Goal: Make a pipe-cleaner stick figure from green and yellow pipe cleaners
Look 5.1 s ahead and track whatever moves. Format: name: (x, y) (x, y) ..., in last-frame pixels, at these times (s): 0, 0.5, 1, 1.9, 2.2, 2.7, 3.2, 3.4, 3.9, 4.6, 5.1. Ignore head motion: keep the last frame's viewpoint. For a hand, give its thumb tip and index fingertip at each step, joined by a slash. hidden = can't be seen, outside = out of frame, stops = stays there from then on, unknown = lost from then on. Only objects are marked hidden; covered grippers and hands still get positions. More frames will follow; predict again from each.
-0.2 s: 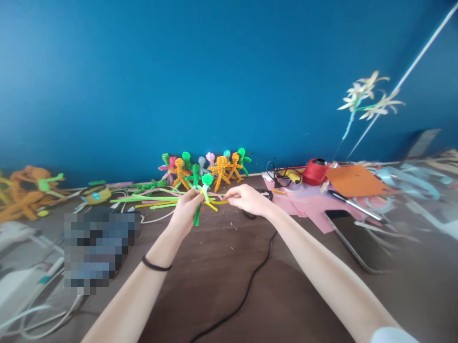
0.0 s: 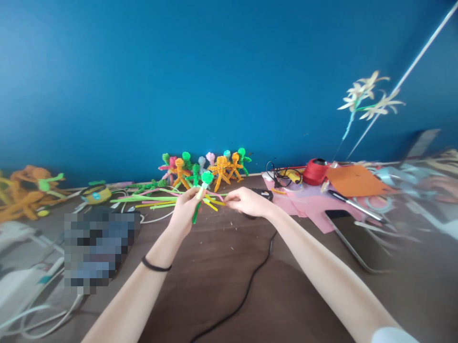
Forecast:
green pipe-cleaner stick figure: (202, 193) (215, 202) (225, 220) (206, 199) (205, 198) (203, 197) (204, 197) (213, 203) (226, 218) (209, 227) (207, 200)
yellow pipe cleaner: (218, 202) (225, 203) (225, 204) (211, 205) (217, 205) (217, 208) (218, 205) (222, 204) (228, 204) (223, 210) (213, 208)
left hand: (209, 191)/(208, 195) (218, 202)/(217, 207) (226, 219)/(222, 214) (210, 203)/(211, 201) (207, 202)/(205, 199) (208, 198)/(203, 200) (207, 197)/(205, 197) (214, 203)/(211, 205) (225, 222)/(224, 216) (223, 215)/(220, 214) (205, 199)/(208, 199)
right hand: (227, 205)/(223, 208) (229, 202)/(228, 208) (231, 199)/(229, 203) (222, 214)/(213, 218) (230, 208)/(222, 208) (227, 213)/(224, 217) (228, 207)/(225, 212) (228, 204)/(226, 210) (232, 196)/(233, 201) (213, 216)/(216, 222) (221, 212)/(219, 216)

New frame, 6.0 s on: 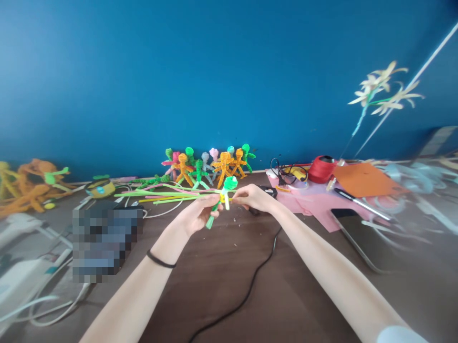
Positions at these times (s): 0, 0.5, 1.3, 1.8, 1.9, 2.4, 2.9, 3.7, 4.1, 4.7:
green pipe-cleaner stick figure: (222, 198) (239, 217) (225, 210) (216, 199) (216, 199) (214, 196) (221, 197) (218, 192) (221, 191) (216, 189)
yellow pipe cleaner: (228, 200) (236, 216) (226, 205) (224, 204) (224, 204) (224, 206) (227, 204) (230, 204) (228, 208) (228, 203)
left hand: (221, 198)/(221, 198) (236, 220)/(231, 216) (225, 215)/(229, 210) (213, 198)/(213, 197) (215, 197)/(214, 197) (217, 194)/(214, 195) (219, 195)/(218, 192) (221, 197)/(219, 195) (222, 196)/(220, 198) (219, 191)/(218, 197)
right hand: (232, 201)/(233, 206) (233, 203)/(231, 204) (229, 198)/(229, 201) (235, 209)/(235, 212) (235, 209)/(235, 212) (234, 213)/(237, 214) (233, 210)/(236, 213) (235, 208)/(236, 213) (234, 212)/(234, 216) (231, 206)/(232, 210)

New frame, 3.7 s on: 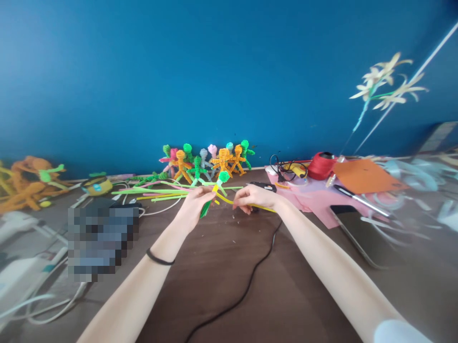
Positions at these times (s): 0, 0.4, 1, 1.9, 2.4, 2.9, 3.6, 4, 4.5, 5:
yellow pipe cleaner: (228, 201) (226, 205) (226, 200) (223, 198) (223, 195) (224, 197) (223, 195) (224, 195) (220, 197) (219, 198)
right hand: (233, 205)/(234, 210) (232, 209)/(233, 213) (230, 203)/(231, 207) (227, 200)/(230, 205) (228, 197)/(230, 201) (227, 199)/(230, 203) (228, 195)/(229, 200) (229, 194)/(230, 200) (224, 200)/(228, 204) (224, 200)/(227, 204)

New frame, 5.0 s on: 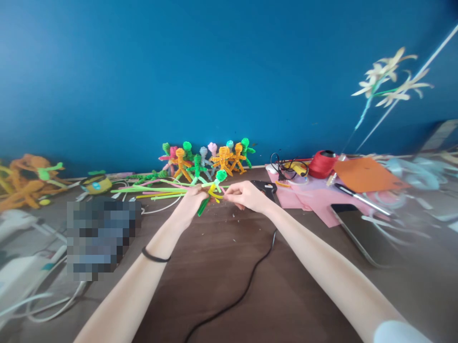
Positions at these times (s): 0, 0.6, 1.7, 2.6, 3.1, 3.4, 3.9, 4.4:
left hand: (210, 196)/(215, 191) (213, 187)/(211, 190) (210, 190)/(217, 188) (217, 188)/(217, 190) (211, 183)/(218, 187) (223, 190)/(222, 190) (221, 193)/(221, 192) (222, 196)/(221, 200)

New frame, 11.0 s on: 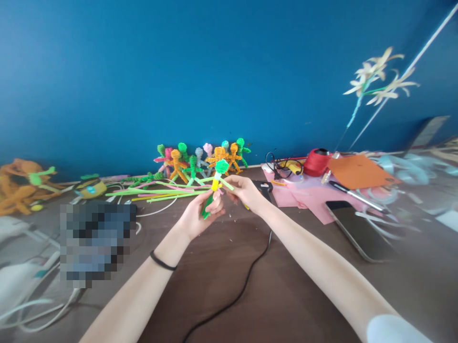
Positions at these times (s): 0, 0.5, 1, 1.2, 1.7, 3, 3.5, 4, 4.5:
left hand: (213, 190)/(213, 201) (209, 192)/(207, 192) (210, 187)/(213, 196) (211, 187)/(217, 194) (214, 194)/(213, 200) (215, 190)/(217, 196) (215, 191)/(212, 199) (215, 193)/(218, 200) (211, 191)/(211, 200)

